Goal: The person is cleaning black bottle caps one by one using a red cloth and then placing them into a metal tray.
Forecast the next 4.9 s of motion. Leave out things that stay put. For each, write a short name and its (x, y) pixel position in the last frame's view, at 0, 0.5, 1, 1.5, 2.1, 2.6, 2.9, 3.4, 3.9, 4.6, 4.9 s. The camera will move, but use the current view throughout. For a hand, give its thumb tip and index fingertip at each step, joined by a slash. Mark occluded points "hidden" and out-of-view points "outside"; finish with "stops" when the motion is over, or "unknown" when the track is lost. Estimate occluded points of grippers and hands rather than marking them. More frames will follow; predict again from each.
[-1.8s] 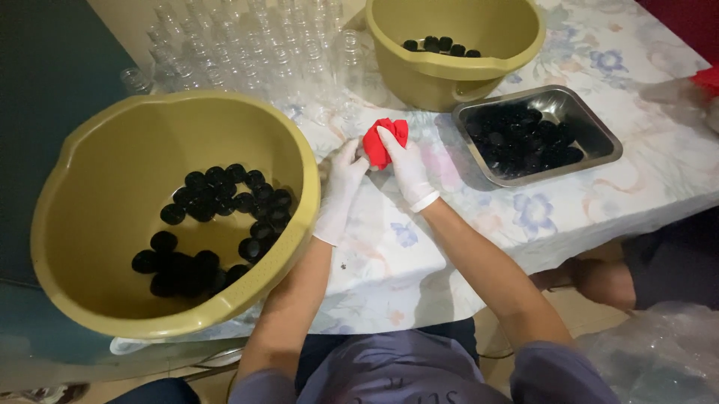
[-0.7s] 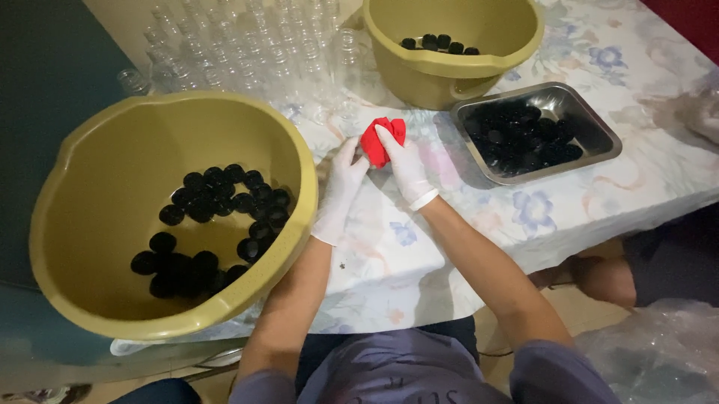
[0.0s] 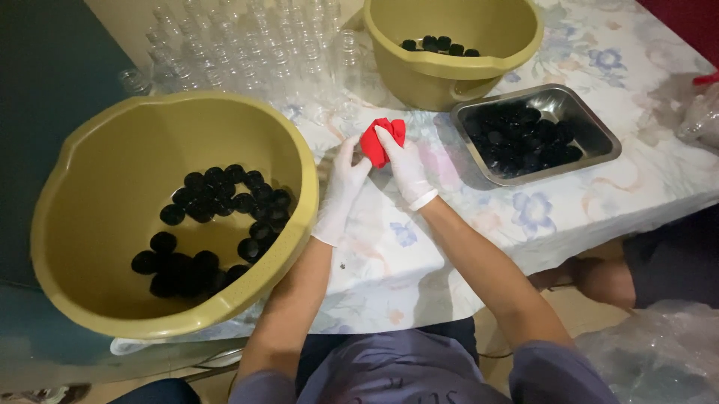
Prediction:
red cloth: (381, 140) (377, 142) (361, 141) (377, 133) (368, 139) (387, 127) (406, 119) (367, 145) (371, 145) (383, 136) (385, 131)
left hand: (369, 153)/(366, 134) (363, 147)/(363, 141) (350, 137)/(357, 140) (357, 134)/(358, 126) (359, 138)/(361, 135) (369, 144)/(367, 134) (371, 148)/(360, 132) (372, 153)/(355, 124) (378, 156)/(363, 126) (383, 158)/(365, 124) (372, 145)/(361, 123)
right hand: (372, 129)/(378, 152) (362, 134)/(369, 155) (347, 160)/(355, 152) (364, 129)/(365, 132) (354, 151)/(361, 144) (387, 115)/(380, 122) (395, 112)/(404, 110) (361, 135)/(358, 139) (365, 141)/(365, 135) (372, 131)/(370, 131) (371, 131)/(371, 124)

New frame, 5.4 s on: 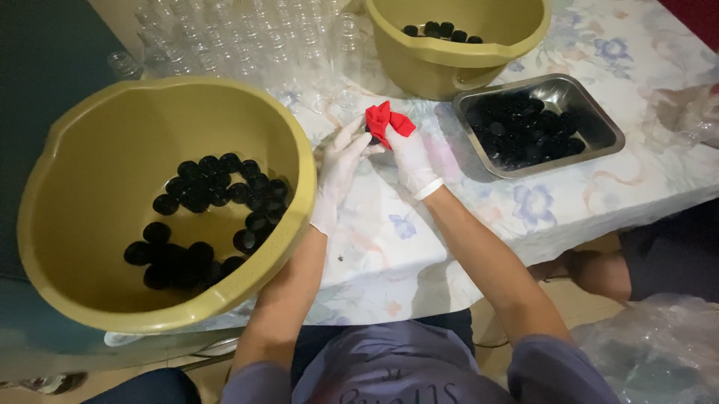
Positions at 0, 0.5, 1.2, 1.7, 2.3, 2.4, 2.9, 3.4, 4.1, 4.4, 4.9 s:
red cloth: (386, 122) (387, 124) (391, 121) (403, 117) (376, 140) (377, 144) (390, 136) (400, 131) stops
black bottle cap: (372, 136) (367, 134) (369, 134) (363, 127) (359, 128) (361, 129) (371, 134) (381, 139) (385, 138) (380, 139) (378, 134)
left hand: (369, 135)/(364, 114) (363, 130)/(362, 113) (374, 133)/(365, 117) (363, 128)/(360, 118) (360, 124)/(360, 123) (363, 126)/(362, 127) (364, 126)/(373, 124) (393, 149)/(379, 126) (387, 147)/(384, 124) (388, 150)/(382, 128) (388, 147)/(377, 126)
right hand: (372, 118)/(375, 112) (373, 118)/(380, 113) (377, 115)/(389, 109) (389, 107)/(392, 108) (360, 145)/(364, 134) (356, 153)/(364, 141) (359, 133)/(371, 137) (388, 113)/(387, 134) (393, 111)/(385, 121) (386, 115)/(380, 124) (373, 116)/(375, 123)

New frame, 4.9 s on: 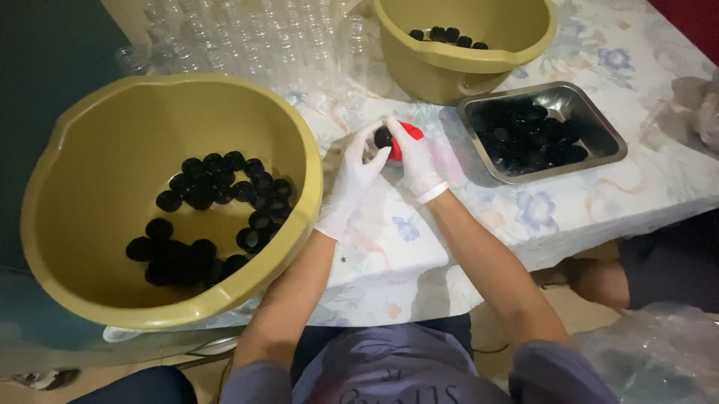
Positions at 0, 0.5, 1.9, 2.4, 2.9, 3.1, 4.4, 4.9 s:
red cloth: (404, 138) (404, 137) (415, 132) (405, 137) (409, 135) (410, 135) (386, 139) (394, 133)
black bottle cap: (383, 137) (382, 140) (395, 132) (386, 138) (390, 133) (390, 136) (368, 134) (374, 131)
left hand: (393, 150)/(383, 129) (386, 141)/(384, 152) (392, 142)/(383, 119) (386, 143)/(385, 140) (385, 139)/(381, 120) (389, 146)/(386, 125) (371, 124)/(382, 129) (373, 134)/(377, 131)
right hand: (379, 119)/(380, 126) (381, 128)/(381, 127) (400, 113)/(398, 120) (386, 128)/(389, 128) (397, 118)/(397, 118) (393, 118)/(392, 122) (371, 138)/(374, 133) (370, 128)/(374, 139)

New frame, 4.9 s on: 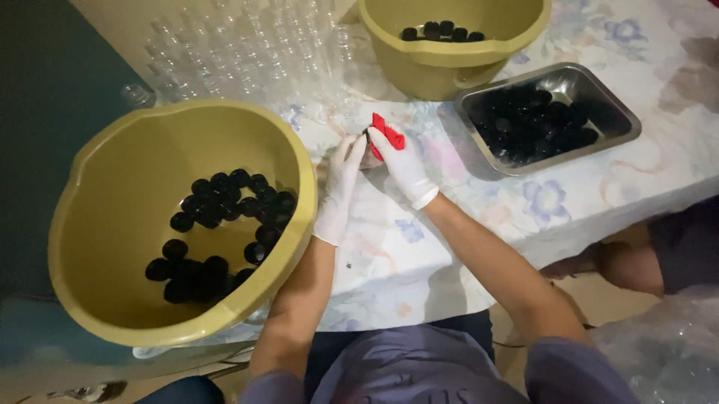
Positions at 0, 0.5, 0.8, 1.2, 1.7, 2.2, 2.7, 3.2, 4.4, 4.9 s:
red cloth: (386, 136) (386, 132) (378, 143) (386, 138) (389, 144) (385, 151) (382, 145) (390, 144) (385, 142) (390, 136)
black bottle cap: (367, 136) (363, 138) (363, 141) (365, 137) (372, 145) (371, 148) (372, 148) (374, 149) (367, 140) (370, 138)
left hand: (366, 139)/(371, 135) (354, 135)/(361, 132) (355, 134)/(360, 138) (368, 140)/(365, 132) (373, 143)/(371, 136) (371, 142)/(372, 138) (368, 141)/(371, 141) (384, 159)/(374, 136) (368, 144)/(370, 124) (364, 145)/(362, 119)
right hand: (362, 134)/(367, 144) (377, 124)/(380, 142) (355, 149)/(367, 146) (358, 132)/(364, 158) (369, 127)/(373, 163) (358, 131)/(365, 167) (360, 139)/(368, 158) (369, 132)/(373, 150) (367, 133)/(370, 124) (372, 130)/(376, 150)

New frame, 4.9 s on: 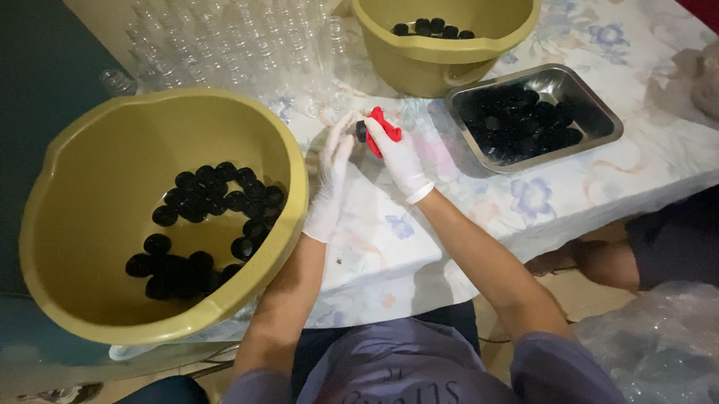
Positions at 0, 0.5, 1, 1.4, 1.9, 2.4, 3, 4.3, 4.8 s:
red cloth: (382, 130) (381, 132) (379, 134) (376, 127) (370, 129) (368, 136) (369, 132) (365, 141) (360, 138)
black bottle cap: (362, 131) (361, 131) (357, 135) (337, 129) (343, 134) (346, 134) (340, 133) (415, 0) (424, 11)
left hand: (357, 138)/(354, 112) (365, 138)/(361, 119) (361, 135)/(359, 119) (331, 123)/(337, 115) (327, 122)/(344, 119) (331, 121)/(344, 116) (331, 126)/(347, 121) (366, 162)/(358, 132) (382, 293)/(390, 279)
right hand: (364, 123)/(368, 144) (364, 125)/(368, 145) (356, 125)/(364, 146) (359, 124)/(363, 135) (348, 125)/(351, 117) (356, 134)/(356, 124) (368, 123)/(368, 110) (412, 23)/outside (427, 119)/(414, 104)

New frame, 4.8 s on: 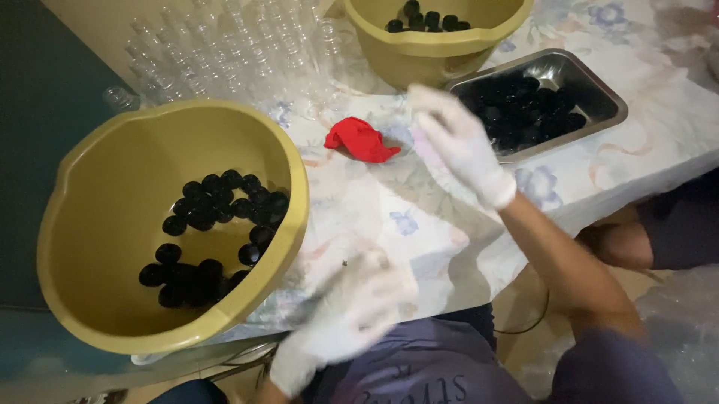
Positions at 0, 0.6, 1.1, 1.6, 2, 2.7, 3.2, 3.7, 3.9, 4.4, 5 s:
red cloth: (359, 139) (359, 139) (359, 139) (359, 139) (359, 139) (343, 139) stops
handful of black bottle caps: hidden hidden hidden hidden hidden hidden hidden (244, 210) (244, 216) (209, 193) (412, 318)
left hand: (388, 293)/(395, 279) (353, 304)/(360, 294) (357, 297)/(362, 288) (369, 301)/(374, 293) (398, 331)/(407, 330) outside/(426, 388) (224, 173)/(224, 159) (241, 227)/(248, 194) (252, 231)/(248, 213) (219, 206)/(205, 205) (420, 326)/(441, 283)
right hand: (422, 116)/(408, 102) (376, 287)/(371, 282) (371, 295)/(370, 292) (374, 289)/(377, 293) (378, 290)/(384, 298) (350, 152)/(341, 146) (351, 150)/(341, 146) (345, 155)/(341, 147) (346, 155)/(341, 148) (350, 152)/(341, 148) (350, 151)/(342, 150)

